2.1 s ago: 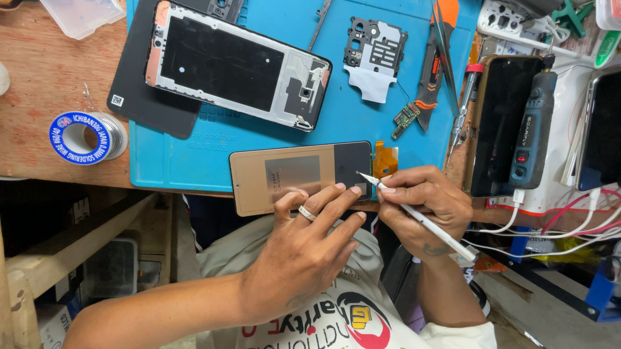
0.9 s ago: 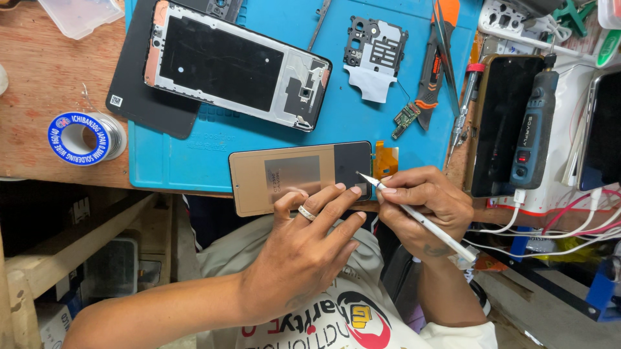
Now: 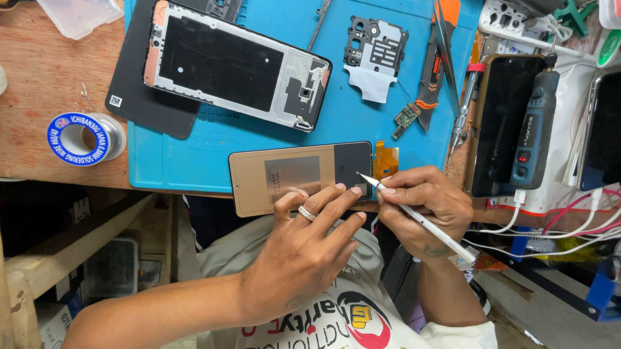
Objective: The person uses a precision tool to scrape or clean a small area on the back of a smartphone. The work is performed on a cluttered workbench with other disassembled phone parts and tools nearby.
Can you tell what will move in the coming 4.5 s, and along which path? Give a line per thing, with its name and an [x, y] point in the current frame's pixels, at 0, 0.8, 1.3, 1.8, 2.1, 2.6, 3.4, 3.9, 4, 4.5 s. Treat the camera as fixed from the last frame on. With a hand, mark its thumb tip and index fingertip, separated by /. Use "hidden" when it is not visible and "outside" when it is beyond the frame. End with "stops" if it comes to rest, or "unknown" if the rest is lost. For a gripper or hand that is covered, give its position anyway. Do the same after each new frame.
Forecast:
left hand: [351, 247]/[360, 216] [352, 243]/[361, 214] [350, 240]/[356, 212] [349, 238]/[354, 210] [348, 237]/[354, 208] [348, 205]/[351, 185] [352, 182]/[347, 183] [351, 168]/[348, 159] [343, 172]/[342, 162] [337, 192]/[340, 169]

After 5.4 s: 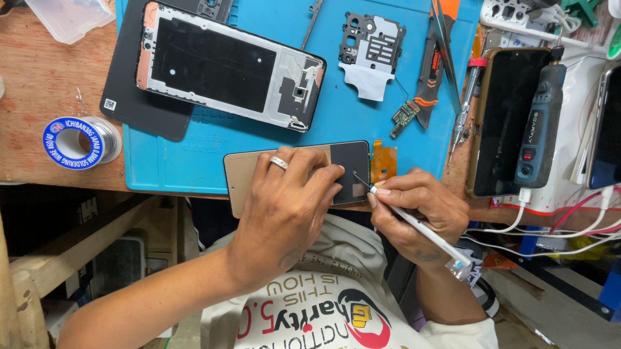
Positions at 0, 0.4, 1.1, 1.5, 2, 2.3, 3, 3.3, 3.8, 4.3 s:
silver precision craft knife: [413, 222] [409, 223] [408, 225] [409, 225] [408, 224] [408, 224] [407, 225] [413, 229] [423, 226] [428, 220]
left hand: [337, 190]/[338, 169] [338, 190]/[338, 169] [337, 191]/[339, 171] [337, 191]/[339, 170] [338, 191]/[338, 171] [337, 192]/[339, 171] [337, 193]/[339, 172] [337, 198]/[339, 177] [354, 193]/[345, 178] [342, 176]/[345, 167]
right hand: [374, 197]/[382, 192] [371, 197]/[381, 195] [371, 199]/[381, 198] [371, 198]/[381, 197] [371, 199]/[380, 196] [372, 199]/[380, 197] [370, 199]/[379, 198] [376, 202]/[385, 200] [382, 191]/[393, 193] [388, 191]/[401, 191]

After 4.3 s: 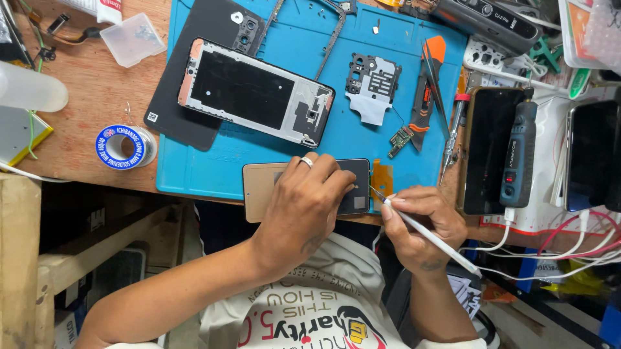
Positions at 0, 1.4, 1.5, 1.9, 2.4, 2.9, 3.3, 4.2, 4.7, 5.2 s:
silver precision craft knife: [423, 231] [410, 235] [410, 235] [409, 235] [412, 232] [411, 230] [411, 231] [416, 236] [419, 215] [409, 217]
left hand: [347, 189]/[350, 181] [353, 221]/[349, 178] [353, 221]/[348, 179] [352, 222]/[348, 179] [352, 221]/[348, 179] [353, 220]/[349, 178] [353, 220]/[349, 178] [352, 227]/[349, 186] [373, 278]/[365, 203] [365, 261]/[365, 200]
right hand: [387, 206]/[399, 205] [376, 207]/[387, 207] [376, 206]/[386, 207] [374, 206]/[386, 208] [378, 204]/[389, 205] [377, 204]/[388, 205] [376, 204]/[387, 205] [381, 207]/[392, 206] [382, 192]/[389, 184] [370, 199]/[381, 189]

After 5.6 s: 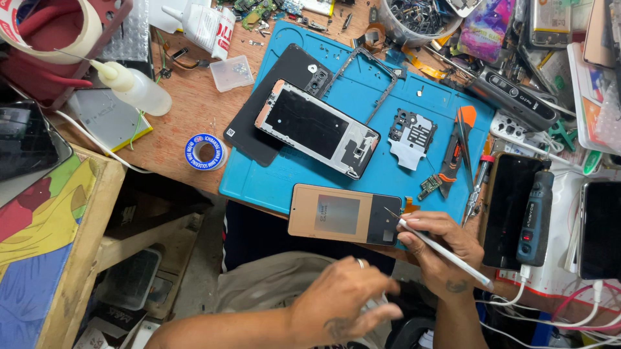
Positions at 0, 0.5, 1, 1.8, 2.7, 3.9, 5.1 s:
silver precision craft knife: [439, 248] [443, 245] [446, 249] [447, 245] [450, 259] stops
left hand: [398, 317]/[395, 290] outside unknown
right hand: [400, 235]/[410, 223] [406, 232]/[413, 220] [408, 232]/[415, 221] [411, 231]/[419, 221] [413, 237]/[422, 238] stops

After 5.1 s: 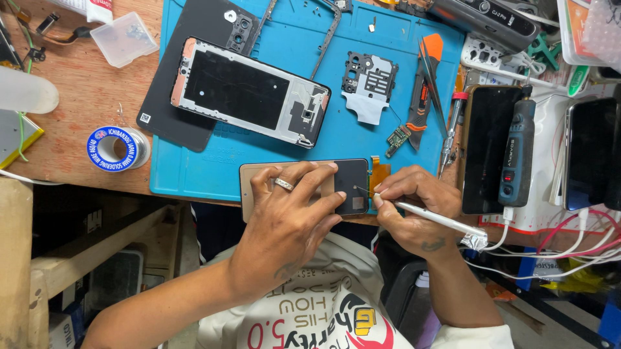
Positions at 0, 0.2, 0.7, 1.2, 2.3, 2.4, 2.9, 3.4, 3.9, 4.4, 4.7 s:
silver precision craft knife: [420, 212] [420, 211] [430, 211] [433, 213] [420, 216] [420, 216] [422, 215] [422, 216] stops
left hand: [337, 224]/[341, 199] [337, 224]/[341, 199] [345, 213]/[350, 181] [344, 215]/[348, 198] stops

